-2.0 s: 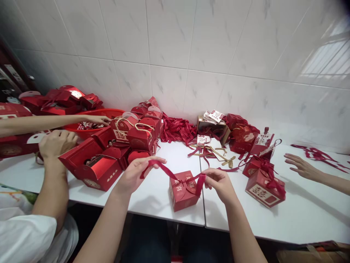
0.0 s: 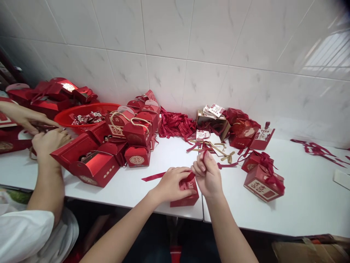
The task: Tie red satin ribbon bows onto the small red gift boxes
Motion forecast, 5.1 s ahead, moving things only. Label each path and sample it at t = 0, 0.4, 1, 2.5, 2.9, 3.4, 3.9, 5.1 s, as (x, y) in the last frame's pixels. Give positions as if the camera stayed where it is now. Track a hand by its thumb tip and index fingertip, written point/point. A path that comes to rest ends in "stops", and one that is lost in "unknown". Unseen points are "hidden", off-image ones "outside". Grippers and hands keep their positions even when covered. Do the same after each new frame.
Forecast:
small red gift box with gold characters on top: (186, 192) (184, 193) (184, 190) (185, 186) (182, 195) (185, 179) (183, 191) (180, 189)
red satin ribbon: (192, 175) (177, 148) (196, 179) (183, 178) (182, 185) (185, 176) (185, 178) (182, 182)
left hand: (195, 193)/(193, 180) (190, 184)/(190, 180) (194, 196)/(194, 176) (171, 172)/(170, 178) (174, 184)/(176, 192) (179, 173)/(184, 173) (178, 182)/(187, 181) (177, 181)/(174, 188)
right hand: (207, 151)/(202, 160) (177, 146)/(176, 156) (222, 161)/(221, 167) (199, 178)/(197, 170) (201, 187)/(204, 191) (192, 177)/(187, 179) (187, 184)/(187, 186) (195, 182)/(195, 183)

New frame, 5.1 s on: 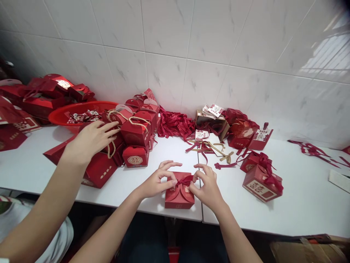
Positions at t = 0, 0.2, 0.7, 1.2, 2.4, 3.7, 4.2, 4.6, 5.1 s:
small red gift box with gold characters on top: (179, 190) (180, 192) (179, 192) (185, 194) (291, 177) stops
red satin ribbon: (182, 183) (179, 183) (178, 184) (184, 187) (291, 168) stops
shiny red gift box with gold rope handles: (136, 130) (136, 130) (136, 130) (136, 130) (136, 130) (174, 186) stops
red satin ribbon: hidden hidden hidden hidden hidden (190, 146) (188, 142) (212, 124) (252, 191)
left hand: (176, 181)/(173, 189) (173, 178)/(167, 184) (168, 179)/(164, 183) (174, 186)/(170, 191) (152, 161)/(142, 150) (170, 200)/(160, 173) (170, 203)/(160, 175) (170, 201)/(161, 173) (168, 195)/(164, 168)
right hand: (194, 183)/(195, 183) (195, 185)/(198, 185) (200, 187)/(198, 184) (193, 213)/(192, 177) (227, 182)/(243, 175) (191, 144)/(188, 144) (187, 136)/(187, 136) (227, 132)/(228, 124) (272, 142)/(269, 136)

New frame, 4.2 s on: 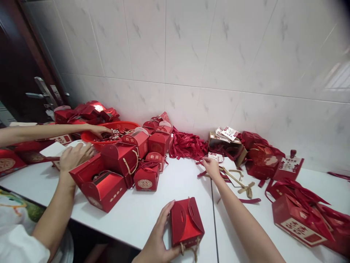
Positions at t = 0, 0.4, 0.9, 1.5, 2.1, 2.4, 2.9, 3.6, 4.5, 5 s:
shiny red gift box with gold rope handles: (186, 222) (186, 224) (185, 221) (189, 224) (189, 223) (188, 223) (187, 224) (184, 230) (185, 232) (186, 225)
red satin ribbon: (202, 167) (230, 151) (294, 258) (225, 249) (233, 259) (222, 256) (211, 240) (194, 255) (195, 254) (187, 217)
left hand: (181, 245)/(171, 205) (181, 244)/(173, 204) (180, 235)/(176, 197) (187, 216)/(193, 212) (187, 215)/(193, 214) (188, 213)/(191, 217) (182, 206)/(184, 205) (167, 205)/(165, 205) (169, 202)/(169, 207) (146, 206)/(146, 206)
right hand: (201, 159)/(201, 159) (249, 162)/(248, 153) (314, 187)/(306, 177) (203, 216)/(204, 207) (204, 217)/(203, 210) (198, 217)/(196, 208) (200, 206)/(197, 206) (184, 208)/(183, 214) (180, 207)/(180, 211) (213, 216)/(212, 214)

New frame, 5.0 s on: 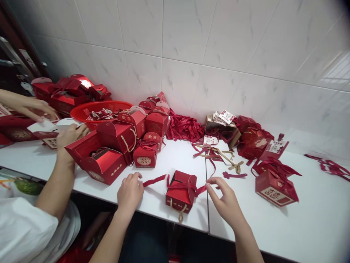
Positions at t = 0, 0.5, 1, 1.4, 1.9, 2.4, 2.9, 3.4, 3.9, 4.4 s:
shiny red gift box with gold rope handles: (182, 192) (183, 191) (185, 192) (185, 192) (185, 192) (186, 194) (189, 197) stops
red satin ribbon: (183, 186) (185, 186) (187, 185) (187, 185) (187, 182) (191, 181) (198, 180) (198, 180) (196, 167) (191, 166)
left hand: (145, 178)/(145, 179) (174, 177)/(169, 185) (173, 182)/(165, 191) (165, 189)/(164, 198) (158, 177)/(160, 174) (153, 165)/(150, 161) (182, 147)/(179, 148) (183, 145)/(184, 147) (196, 168)/(195, 174) (185, 164)/(191, 169)
right hand: (207, 184)/(205, 183) (202, 185)/(204, 185) (206, 183)/(211, 186) (211, 190)/(210, 198) (214, 186)/(206, 187) (229, 177)/(225, 175) (229, 150)/(221, 146) (218, 148)/(212, 146) (203, 164)/(193, 163) (206, 169)/(193, 162)

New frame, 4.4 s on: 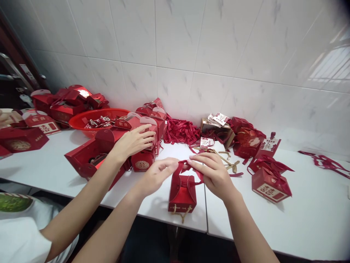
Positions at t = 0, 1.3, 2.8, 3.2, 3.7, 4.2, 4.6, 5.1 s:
shiny red gift box with gold rope handles: (183, 194) (183, 192) (185, 201) (184, 197) (183, 197) (182, 197) (190, 202) (265, 189)
red satin ribbon: (185, 166) (183, 187) (186, 188) (184, 189) (184, 191) (183, 189) (190, 194) (269, 181)
left hand: (179, 164)/(185, 170) (177, 188)/(170, 182) (181, 191)/(187, 195) (172, 188)/(175, 189) (176, 187)/(173, 193) (172, 183)/(168, 187) (180, 190)/(179, 189) (179, 197)/(182, 185)
right hand: (199, 168)/(187, 162) (195, 185)/(195, 177) (188, 197)/(189, 196) (197, 195)/(197, 195) (202, 194)/(201, 190) (204, 197)/(206, 191) (193, 226)/(197, 183) (267, 197)/(295, 195)

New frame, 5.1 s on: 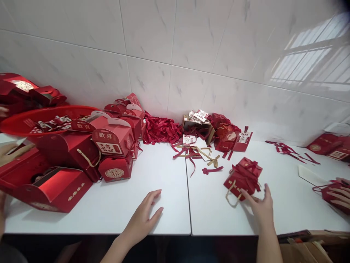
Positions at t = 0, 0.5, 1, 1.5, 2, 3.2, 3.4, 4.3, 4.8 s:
shiny red gift box with gold rope handles: (242, 183) (238, 166) stops
red satin ribbon: (245, 175) (241, 160) stops
matte red gift box with red handles: (113, 137) (113, 137) (113, 137) (109, 137) (146, 168) (160, 202) stops
red satin ribbon: hidden (179, 153) (173, 151) (193, 166) (233, 199) (183, 209) (183, 208) (182, 218) (181, 207)
left hand: (160, 207)/(162, 193) (157, 207)/(161, 195) (139, 192)/(137, 180) (123, 146)/(89, 136) (138, 183)/(118, 156) (163, 202)/(166, 187) (163, 203)/(167, 188) (165, 196)/(173, 189) (155, 189)/(148, 176)
right hand: (244, 190)/(265, 184) (176, 166)/(175, 159) (172, 146)/(170, 146) unknown

